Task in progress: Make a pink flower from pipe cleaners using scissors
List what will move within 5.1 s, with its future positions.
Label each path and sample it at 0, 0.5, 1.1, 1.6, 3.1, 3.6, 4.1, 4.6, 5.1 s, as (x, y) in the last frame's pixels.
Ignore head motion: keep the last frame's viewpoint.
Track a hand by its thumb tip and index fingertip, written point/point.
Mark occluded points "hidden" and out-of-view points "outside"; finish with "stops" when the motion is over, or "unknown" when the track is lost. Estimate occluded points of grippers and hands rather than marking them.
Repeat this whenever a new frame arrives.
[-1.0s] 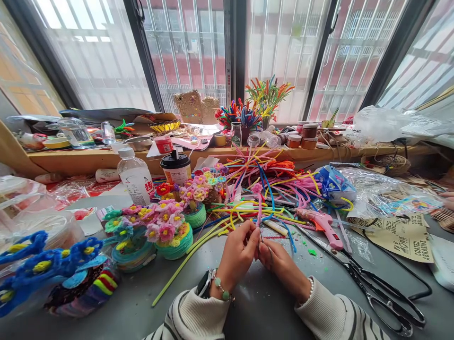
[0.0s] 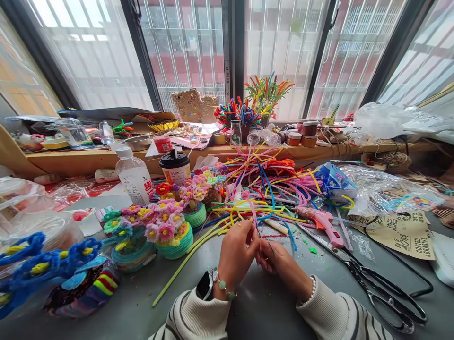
small silver scissors: (260, 238) (260, 236) (263, 234) (269, 236) (272, 233) (265, 235) (264, 235) (265, 233) (268, 233)
left hand: (255, 235)/(256, 243) (255, 236)/(255, 243) (257, 235)/(257, 244) (260, 240)/(260, 249) (263, 242)/(260, 251) (261, 230)/(262, 238) (260, 230)/(261, 242) (260, 231)/(261, 243) (262, 234)/(263, 246)
right hand: (261, 238)/(259, 262) (260, 239)/(261, 264) (264, 238)/(272, 260) (272, 241)/(282, 259) (270, 239)/(281, 252) (261, 243)/(278, 253) (261, 242)/(269, 256) (263, 240)/(273, 256) (265, 239)/(272, 255)

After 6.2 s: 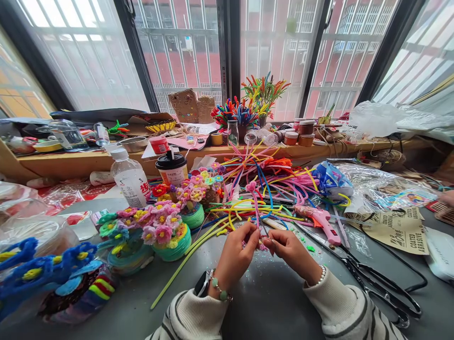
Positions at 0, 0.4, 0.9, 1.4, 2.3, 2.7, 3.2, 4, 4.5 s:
pink pipe cleaner flower with stem: (257, 210) (259, 210) (260, 211) (258, 211) (266, 212) (263, 212) (253, 221) (253, 221) (258, 222)
left hand: (261, 232)/(262, 244) (262, 233)/(264, 245) (262, 232)/(263, 239) (261, 231)/(262, 237) (264, 235)/(266, 241) (264, 234)/(266, 239) (258, 227)/(256, 230) (256, 227)/(256, 233) (261, 231)/(260, 237)

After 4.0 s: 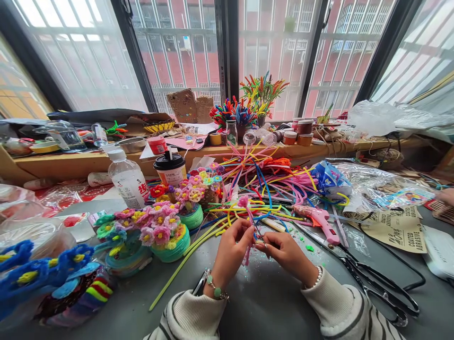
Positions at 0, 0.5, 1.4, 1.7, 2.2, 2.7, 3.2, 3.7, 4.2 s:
pink pipe cleaner flower with stem: (252, 221) (256, 222) (257, 224) (260, 225) (245, 217) (236, 218) (235, 218) (229, 214) (236, 216)
small silver scissors: (260, 236) (264, 234) (264, 234) (265, 233) (264, 234) (258, 259) (253, 266) (253, 259) (255, 263)
left hand: (254, 228)/(255, 233) (259, 232)/(258, 237) (261, 233)/(261, 240) (262, 233)/(263, 240) (248, 223)/(252, 223) (237, 217)/(240, 215) (235, 217)/(236, 214) (232, 216)/(228, 211) (239, 218)/(237, 214)
right hand: (254, 243)/(271, 255) (261, 245)/(273, 255) (262, 245)/(271, 254) (260, 238)/(274, 252) (259, 244)/(261, 253) (262, 276)/(261, 278) (254, 284)/(264, 284) (245, 271)/(267, 273) (258, 280)/(262, 282)

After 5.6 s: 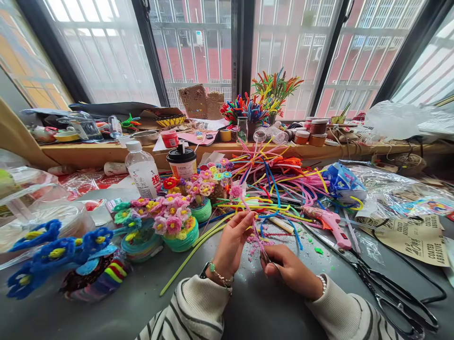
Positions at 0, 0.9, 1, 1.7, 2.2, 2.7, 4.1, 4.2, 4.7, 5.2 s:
right hand: (267, 268)/(272, 274) (265, 261)/(270, 272) (262, 256)/(272, 268) (270, 268)/(270, 274) (260, 259)/(273, 266) (269, 262)/(269, 272) (268, 269)/(266, 270) (270, 272)/(266, 272) (257, 259)/(276, 263) (254, 279)/(270, 266)

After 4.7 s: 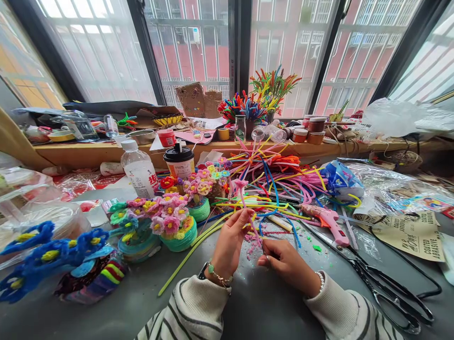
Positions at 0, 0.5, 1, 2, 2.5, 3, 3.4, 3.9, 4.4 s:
left hand: (247, 212)/(251, 210) (247, 212)/(252, 211) (241, 209)/(242, 207) (241, 210)/(243, 208) (244, 211)/(246, 209) (245, 211)/(248, 210) (241, 210)/(244, 210) (250, 215)/(251, 215) (248, 213)/(245, 220)
right hand: (256, 258)/(275, 261) (252, 278)/(268, 264) (251, 259)/(269, 263) (251, 259)/(268, 264) (250, 271)/(266, 261) (249, 260)/(267, 261) (253, 252)/(273, 259) (252, 269)/(268, 266) (255, 260)/(267, 261)

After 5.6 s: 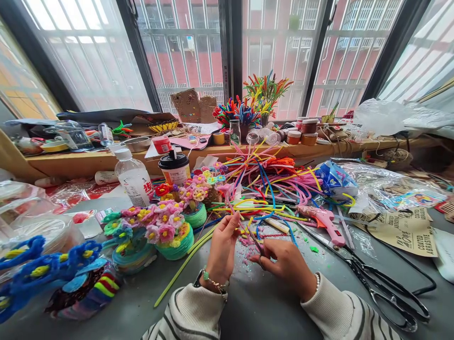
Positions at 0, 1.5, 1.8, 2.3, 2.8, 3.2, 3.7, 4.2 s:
pink pipe cleaner flower with stem: (235, 212) (235, 210) (232, 210) (227, 213) (242, 236) (249, 241) (253, 248) (253, 253)
small silver scissors: (258, 245) (264, 236) (270, 233) (272, 227) (273, 229) (272, 232) (275, 230) (270, 232)
left hand: (239, 216)/(239, 222) (239, 216)/(239, 218) (238, 216)/(237, 215) (241, 216)/(241, 214) (254, 225)/(257, 217) (253, 222)/(256, 217) (257, 222)/(253, 222) (257, 226)/(260, 234)
right hand: (250, 258)/(267, 263) (277, 222)/(267, 259) (274, 225)/(276, 248) (273, 222)/(265, 242) (264, 233)/(258, 240) (265, 232)/(258, 240) (268, 231)/(258, 239) (275, 235)/(265, 253)

